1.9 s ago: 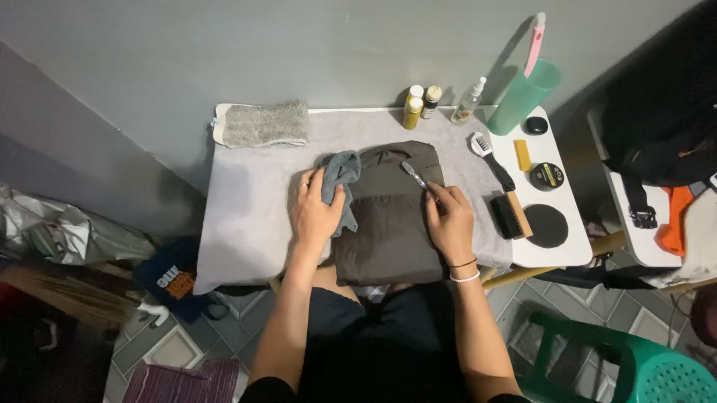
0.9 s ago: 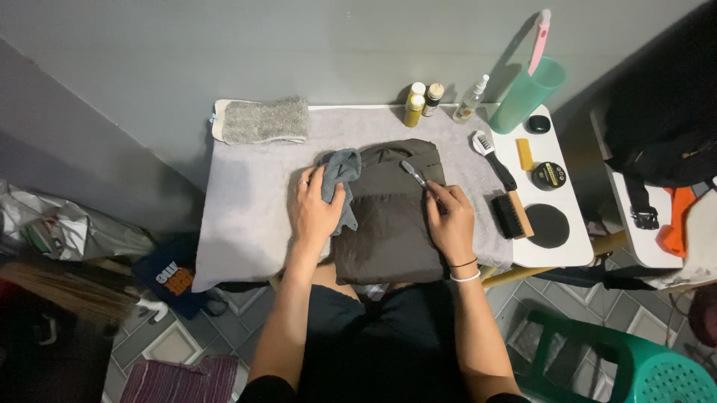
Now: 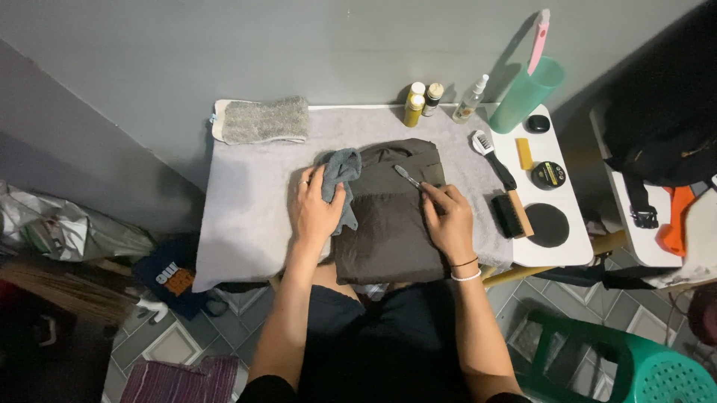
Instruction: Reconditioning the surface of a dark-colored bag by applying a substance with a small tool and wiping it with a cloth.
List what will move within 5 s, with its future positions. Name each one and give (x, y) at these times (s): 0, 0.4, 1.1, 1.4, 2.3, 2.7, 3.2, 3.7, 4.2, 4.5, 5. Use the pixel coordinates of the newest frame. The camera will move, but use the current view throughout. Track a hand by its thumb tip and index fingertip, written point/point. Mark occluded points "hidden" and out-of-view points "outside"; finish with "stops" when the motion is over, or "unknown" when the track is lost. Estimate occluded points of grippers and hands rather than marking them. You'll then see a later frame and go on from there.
small toothbrush: (417, 184) (420, 180) (419, 187) (418, 187) (421, 195) (409, 189) (397, 210) (397, 212) (404, 205) (402, 210) (405, 204)
blue-gray cloth: (342, 180) (341, 180) (343, 181) (365, 175) (393, 185) (343, 179) stops
left hand: (340, 185)/(326, 168) (338, 185)/(324, 168) (338, 187)/(328, 168) (361, 192)/(354, 168) (385, 202)/(380, 180) (339, 193)/(328, 173) stops
right hand: (425, 195)/(422, 186) (428, 193)/(425, 184) (428, 196)/(425, 188) (427, 198)/(422, 188) (422, 201)/(418, 194) (425, 199)/(416, 193) (402, 211)/(406, 209) (402, 213)/(408, 213) (409, 205)/(420, 210) (407, 210)/(418, 212) (410, 205)/(424, 208)

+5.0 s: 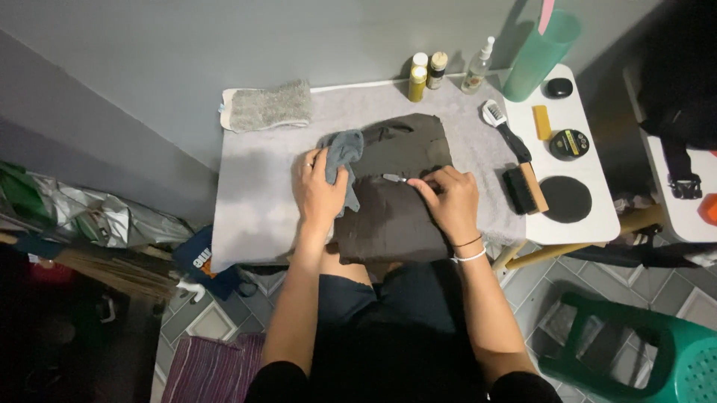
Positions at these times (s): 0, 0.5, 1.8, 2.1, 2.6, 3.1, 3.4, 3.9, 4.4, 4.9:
small toothbrush: (404, 180) (401, 179) (405, 178) (406, 180) (384, 197) (373, 188) (386, 216) (354, 192) (371, 205) (396, 224)
right hand: (410, 182)/(425, 184) (407, 180)/(420, 183) (410, 178)/(425, 181) (412, 182)/(427, 184) (402, 206)/(392, 202) (387, 198)/(378, 190) (396, 233)/(392, 223) (366, 201)/(359, 195) (396, 228)/(376, 207) (417, 251)/(405, 225)

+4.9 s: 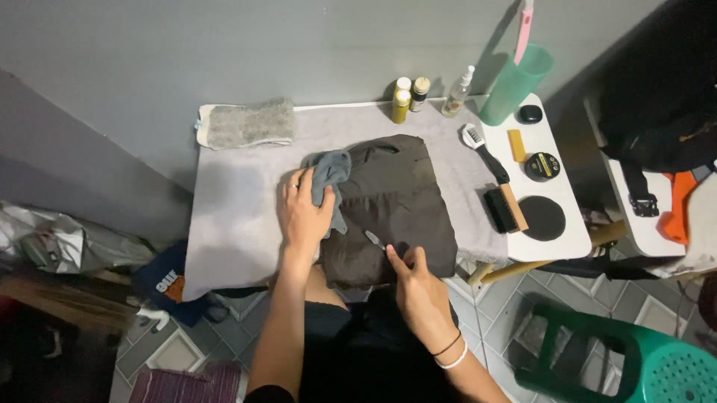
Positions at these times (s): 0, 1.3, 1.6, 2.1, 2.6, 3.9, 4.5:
small toothbrush: (383, 246) (366, 212) (387, 241) (378, 208) (390, 226) (383, 213) (386, 211)
right hand: (405, 273)/(392, 247) (386, 233)/(371, 216) (405, 264)/(392, 245) (397, 228)/(383, 211) (410, 250)/(395, 230) (400, 235)/(388, 217) (405, 232)/(392, 216)

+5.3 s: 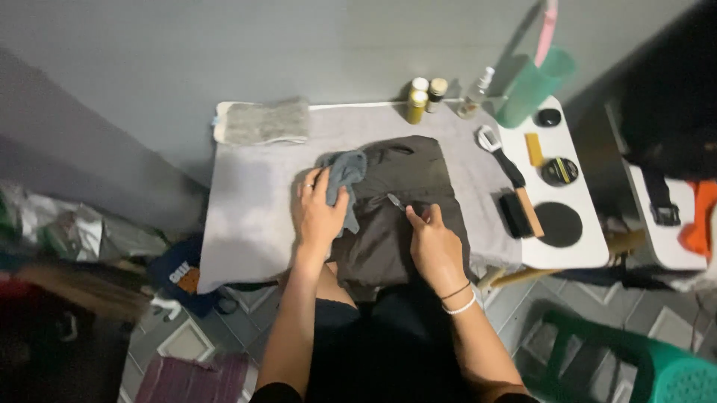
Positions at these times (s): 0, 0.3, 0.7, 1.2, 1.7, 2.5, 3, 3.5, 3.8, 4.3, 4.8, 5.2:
small toothbrush: (403, 208) (415, 223) (431, 238) (429, 227) (429, 219) (433, 228) (432, 229) (427, 220) (422, 213) (439, 242) (431, 220) (449, 243)
right hand: (420, 229)/(407, 212) (432, 241)/(420, 225) (442, 259)/(437, 239) (442, 246)/(431, 229) (444, 242)/(433, 223) (450, 248)/(438, 232) (449, 249)/(435, 233) (441, 238)/(430, 223) (437, 230)/(426, 215) (447, 260)/(445, 250) (445, 239)/(435, 224) (460, 265)/(453, 247)

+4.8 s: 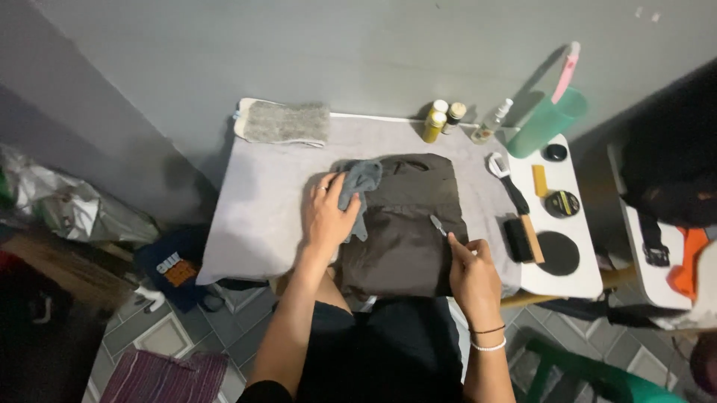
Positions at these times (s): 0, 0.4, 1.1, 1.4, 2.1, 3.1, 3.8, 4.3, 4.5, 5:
small toothbrush: (445, 233) (461, 257) (451, 238) (461, 253) (461, 247) (464, 255) (444, 229) (451, 248) (439, 222) (448, 257)
right hand: (457, 253)/(449, 237) (469, 279)/(464, 262) (463, 261)/(456, 243) (470, 276)/(463, 256) (471, 269)/(465, 252) (471, 278)/(469, 259) (456, 251)/(447, 233) (462, 271)/(455, 252) (452, 243)/(442, 226) (460, 283)/(452, 262)

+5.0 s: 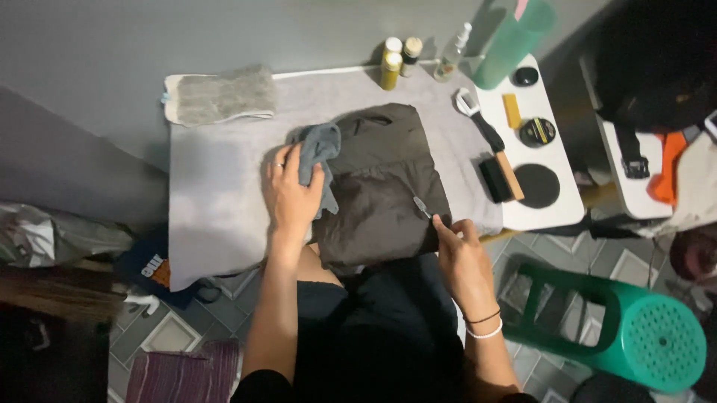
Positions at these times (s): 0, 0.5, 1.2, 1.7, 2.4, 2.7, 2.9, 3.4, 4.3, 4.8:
small toothbrush: (429, 215) (406, 178) (419, 203) (402, 195) (396, 191) (376, 186) (395, 209) (386, 198) (381, 211) (380, 219)
right hand: (444, 239)/(433, 219) (419, 195)/(408, 179) (433, 223)/(423, 209) (416, 213)/(404, 200) (412, 209)/(398, 197) (396, 206)/(382, 190) (413, 231)/(398, 215) (403, 218)/(390, 204) (399, 231)/(384, 216) (398, 243)/(384, 226)

